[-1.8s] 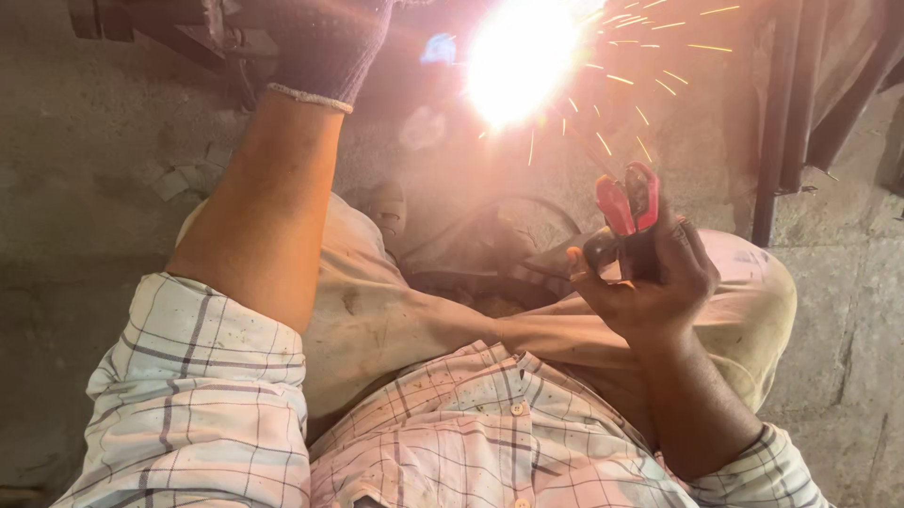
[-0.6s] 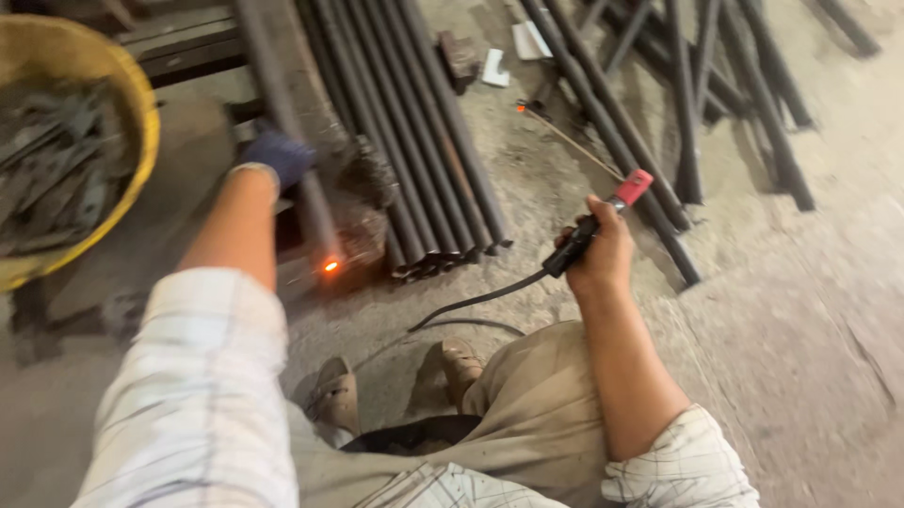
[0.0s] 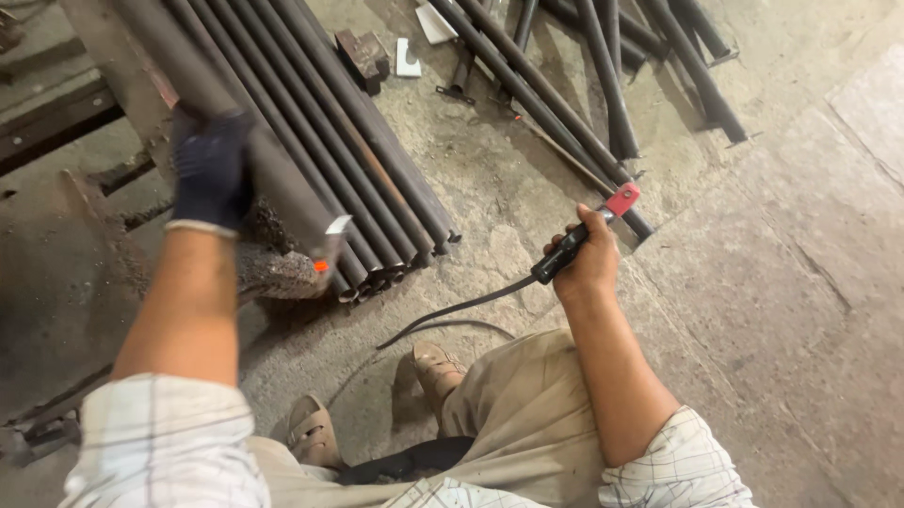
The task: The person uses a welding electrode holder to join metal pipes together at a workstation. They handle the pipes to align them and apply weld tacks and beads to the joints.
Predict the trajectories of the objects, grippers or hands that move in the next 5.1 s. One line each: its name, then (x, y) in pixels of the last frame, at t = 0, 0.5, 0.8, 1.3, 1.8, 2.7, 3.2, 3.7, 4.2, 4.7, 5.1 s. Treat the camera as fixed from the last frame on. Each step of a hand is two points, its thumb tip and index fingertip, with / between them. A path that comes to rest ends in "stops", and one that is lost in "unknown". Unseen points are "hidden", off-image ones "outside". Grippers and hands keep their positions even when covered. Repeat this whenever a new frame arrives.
red and black electrode holder: (586, 233) (622, 236) (605, 215) (590, 201) (583, 197) (564, 181) (555, 191) (563, 193) (546, 187) (543, 167) (535, 159)
dark steel pipe: (237, 120) (665, 51) (665, 51) (665, 51) (665, 51) (665, 51) (665, 51) (665, 51) (665, 51) (665, 51) hidden
dark steel pipe: hidden hidden (293, 179) (309, 205) (292, 185) (246, 133) (291, 187) (243, 151) (211, 158) (243, 208) (265, 246)
right hand: (585, 210)/(583, 216) (623, 205)/(618, 218) (604, 190)/(604, 203) (587, 178)/(586, 191) (580, 173)/(579, 185) (551, 158)/(557, 166) (539, 165)/(547, 173) (545, 165)/(553, 173) (531, 164)/(541, 172) (526, 148)/(534, 153) (518, 143)/(523, 144)

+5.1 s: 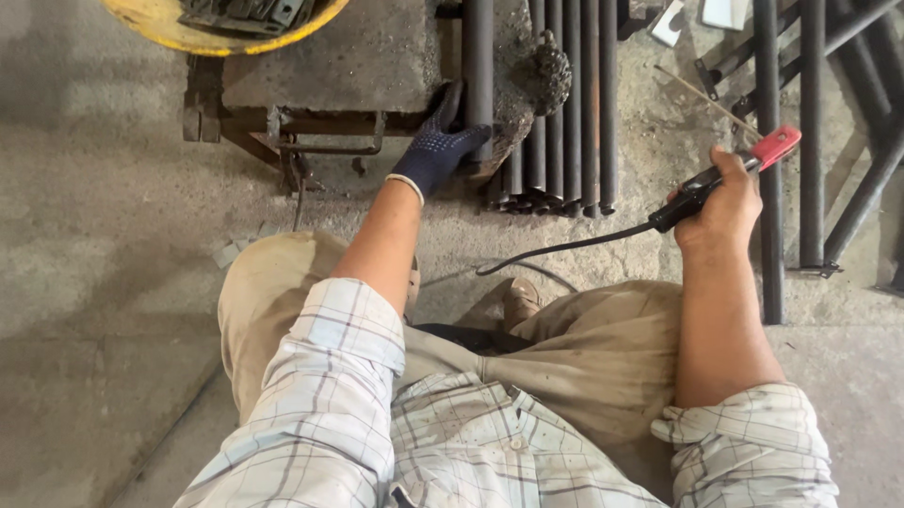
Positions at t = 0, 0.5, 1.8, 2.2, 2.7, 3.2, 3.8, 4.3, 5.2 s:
red and black electrode holder: (725, 178) (720, 163) (721, 157) (723, 157) (711, 163) (720, 181) (725, 176) (718, 175) (692, 176)
dark steel pipe: (479, 73) (488, 103) (478, 112) (480, 113) (481, 50) stops
left hand: (493, 135)/(462, 78) (490, 126)/(473, 77) (486, 121)/(477, 89) (474, 105)/(465, 81) unknown
right hand: (722, 152)/(723, 158) (713, 139)/(712, 142) (715, 131)/(712, 138) (717, 132)/(715, 139) (707, 141)/(705, 149) (717, 160)/(715, 165) (721, 156)/(717, 162) (714, 153)/(711, 160) (676, 157)/(686, 155)

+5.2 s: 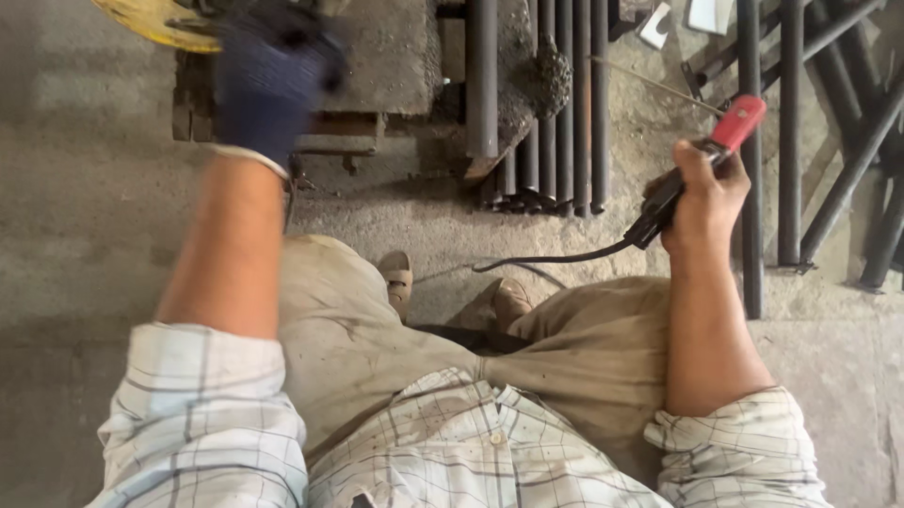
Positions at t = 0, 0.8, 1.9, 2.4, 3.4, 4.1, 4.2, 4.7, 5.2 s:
red and black electrode holder: (696, 169) (601, 201) (590, 207) (588, 207) (583, 206) (602, 200) (605, 195) (614, 189) (648, 167)
small flat metal tab: hidden (469, 135) (482, 137) (484, 136) hidden hidden hidden (477, 137) (495, 139)
left hand: (334, 36)/(336, 54) (441, 134)/(441, 126) (439, 132)/(439, 136) (443, 129)/(440, 132) (441, 132)/(449, 121) (436, 132)/(449, 114) (439, 129)/(448, 117) (444, 144)/(443, 120) (434, 126)/(422, 100)
right hand: (681, 148)/(691, 146) (560, 233)/(598, 205) (550, 238)/(589, 205) (551, 238)/(587, 206) (546, 237)/(583, 206) (555, 226)/(593, 200) (557, 224)/(596, 200) (565, 219)/(610, 196) (597, 198)/(648, 141)

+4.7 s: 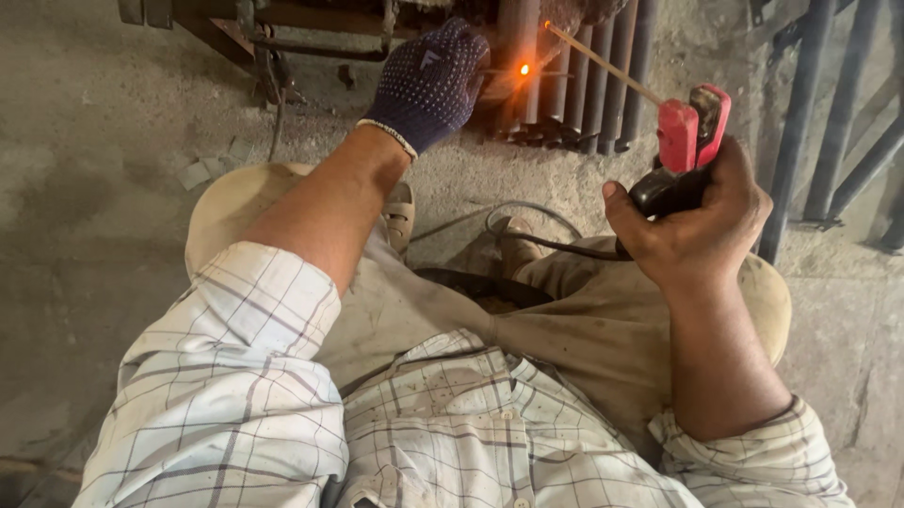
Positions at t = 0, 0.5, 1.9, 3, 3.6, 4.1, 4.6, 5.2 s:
red and black electrode holder: (684, 152) (735, 130) (677, 19) (694, 17) (702, 14) (779, 9) (771, 15) (776, 18)
small flat metal tab: (520, 72) (548, 90) stops
left hand: (476, 77)/(479, 47) (468, 54)/(457, 19) outside unknown
right hand: (618, 183)/(676, 160) (664, 162)/(741, 97) (621, 93)/outside (639, 84)/outside (646, 82)/outside (705, 83)/outside (703, 79)/outside (712, 80)/outside

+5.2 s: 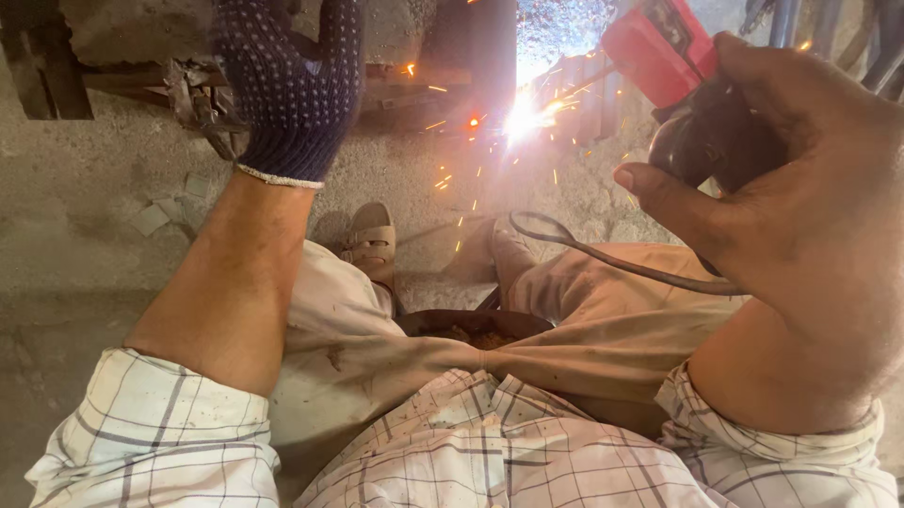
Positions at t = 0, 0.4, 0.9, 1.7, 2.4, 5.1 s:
red and black electrode holder: (694, 102) (689, 104) (734, 94) (694, 114) (685, 114) (541, 258)
left hand: (326, 2)/(301, 6) (326, 3)/(303, 11) (330, 8)/(312, 19) (330, 13)/(316, 30) (326, 13)/(315, 34) unknown
right hand: (633, 170)/(694, 61) (621, 179)/(690, 69) (636, 177)/(698, 80) (631, 176)/(690, 67) (629, 171)/(678, 82) (498, 278)/(551, 212)

